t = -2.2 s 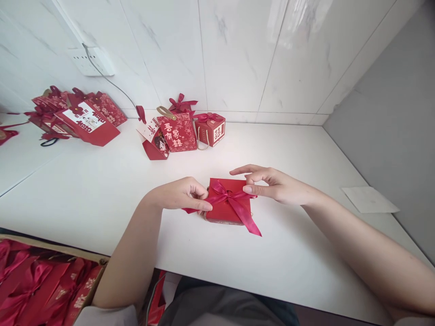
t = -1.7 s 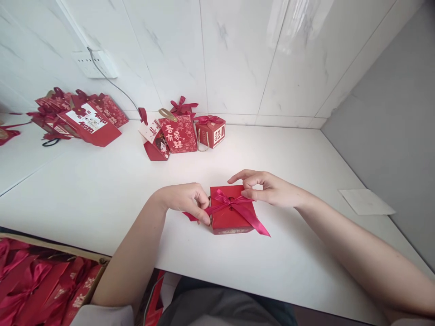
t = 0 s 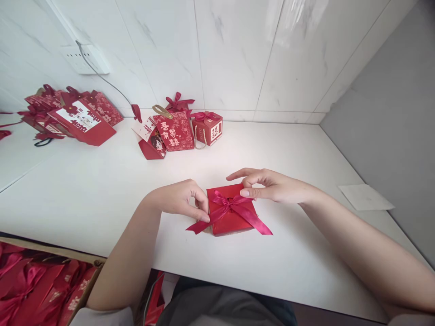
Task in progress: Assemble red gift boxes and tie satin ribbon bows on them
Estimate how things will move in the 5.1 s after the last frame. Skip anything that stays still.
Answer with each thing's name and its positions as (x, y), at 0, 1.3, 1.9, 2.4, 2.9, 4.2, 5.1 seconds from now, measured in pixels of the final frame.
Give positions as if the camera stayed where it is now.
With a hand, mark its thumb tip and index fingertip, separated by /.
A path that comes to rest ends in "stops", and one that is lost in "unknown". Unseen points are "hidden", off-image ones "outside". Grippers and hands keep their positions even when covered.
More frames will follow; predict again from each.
left hand: (211, 222)/(205, 223) (208, 234)/(200, 234) (206, 242)/(203, 239) (206, 230)/(197, 227) (221, 209)/(221, 207) (218, 200)/(214, 207) (216, 196)/(207, 202)
right hand: (242, 194)/(255, 203) (249, 198)/(255, 207) (248, 204)/(253, 208) (246, 192)/(249, 198) unknown

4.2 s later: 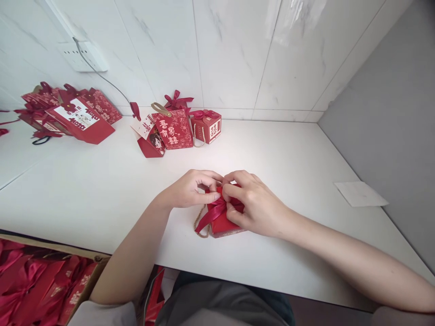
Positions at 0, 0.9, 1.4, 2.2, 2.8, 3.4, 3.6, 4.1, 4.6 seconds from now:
red gift box with satin bow and rope handles: (226, 212) (226, 204) (226, 205) (221, 203) (222, 205) (235, 204) (237, 205) (239, 208) (242, 207)
left hand: (216, 197)/(212, 203) (214, 192)/(205, 198) (216, 191)/(207, 202) (204, 174)/(207, 168) unknown
right hand: (230, 205)/(227, 206) (242, 172)/(246, 181) (260, 221)/(276, 225) (265, 194)/(263, 196) (242, 201)/(241, 202) (251, 194)/(251, 202) (253, 196)/(252, 203) (254, 183)/(251, 197) (253, 150)/(240, 159)

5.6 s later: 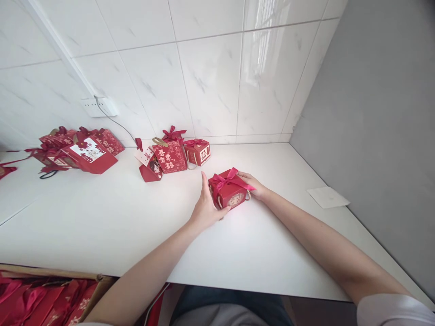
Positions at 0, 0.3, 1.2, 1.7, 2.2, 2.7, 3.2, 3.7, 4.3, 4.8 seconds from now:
red gift box with satin bow and rope handles: (228, 190) (217, 169) (213, 166) (214, 166) (213, 167) (222, 171) (217, 173) (216, 174) (216, 174) (205, 199)
left hand: (230, 206)/(201, 174) (216, 184)/(203, 159) (215, 181)/(200, 160) (216, 182)/(201, 161) (216, 181)/(202, 160) (202, 170)/(205, 155) (216, 170)/(212, 164) (213, 173)/(205, 176) (213, 174)/(203, 178) (206, 189)/(200, 194)
right hand: (234, 174)/(229, 177) (239, 168)/(231, 163) (238, 170)/(235, 175) (226, 181)/(226, 188) (239, 170)/(237, 170) (232, 174)/(233, 163) (229, 179)/(229, 165) (228, 181)/(228, 166) (226, 181)/(228, 166) (229, 175)/(219, 179)

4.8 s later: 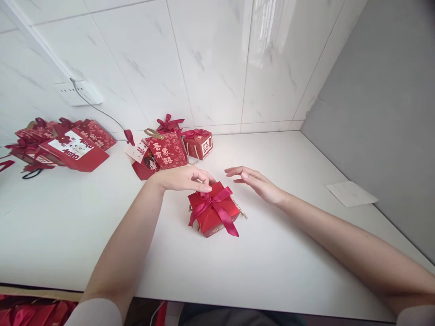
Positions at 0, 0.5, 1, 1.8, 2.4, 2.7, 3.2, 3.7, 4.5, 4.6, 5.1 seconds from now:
red gift box with satin bow and rope handles: (214, 208) (231, 209) (230, 212) (229, 214) (229, 213) (230, 212) (233, 210) (232, 211) (233, 213) (234, 213) (223, 212)
left hand: (213, 191)/(205, 196) (217, 200)/(209, 205) (216, 209)/(208, 210) unknown
right hand: (240, 174)/(227, 178) (240, 191)/(253, 199) (243, 200)/(250, 212) (243, 205)/(252, 214) (236, 185)/(241, 207) (236, 189)/(248, 205) (240, 189)/(244, 202) (241, 197)/(251, 203) (244, 181)/(228, 191) (251, 190)/(226, 189) (252, 231)/(223, 181)

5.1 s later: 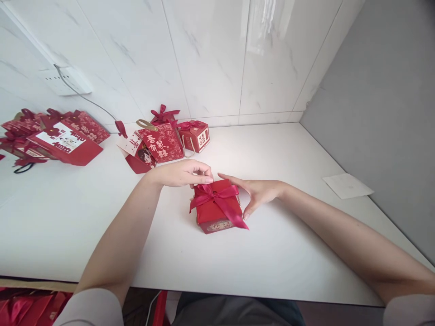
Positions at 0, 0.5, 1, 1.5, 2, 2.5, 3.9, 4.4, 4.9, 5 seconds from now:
red gift box with satin bow and rope handles: (218, 206) (218, 207) (217, 207) (219, 177) (224, 169) (224, 170) (220, 163) stops
left hand: (213, 182)/(211, 187) (206, 189)/(200, 188) (206, 190)/(199, 200) (205, 162)/(215, 147) (224, 187)/(213, 152) (219, 182)/(212, 155) (222, 177)/(216, 155) (212, 161)/(217, 162) stops
right hand: (246, 224)/(218, 175) (242, 229)/(215, 192) (242, 228)/(215, 194) (230, 193)/(228, 157) (235, 187)/(236, 150) (233, 184)/(236, 151) (235, 174)/(233, 152) (234, 173)/(230, 151) (234, 176)/(231, 153) (234, 177)/(231, 153)

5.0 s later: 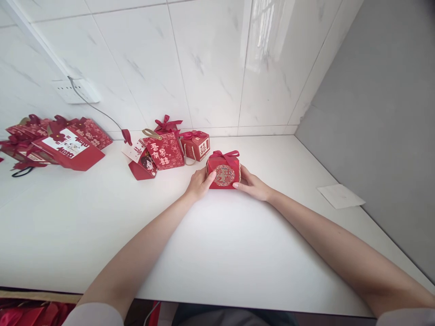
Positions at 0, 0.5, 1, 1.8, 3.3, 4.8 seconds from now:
right hand: (234, 185)/(231, 162) (234, 185)/(231, 163) (234, 185)/(231, 163) (241, 178)/(226, 175) (238, 176)/(233, 160) (237, 176)/(234, 160)

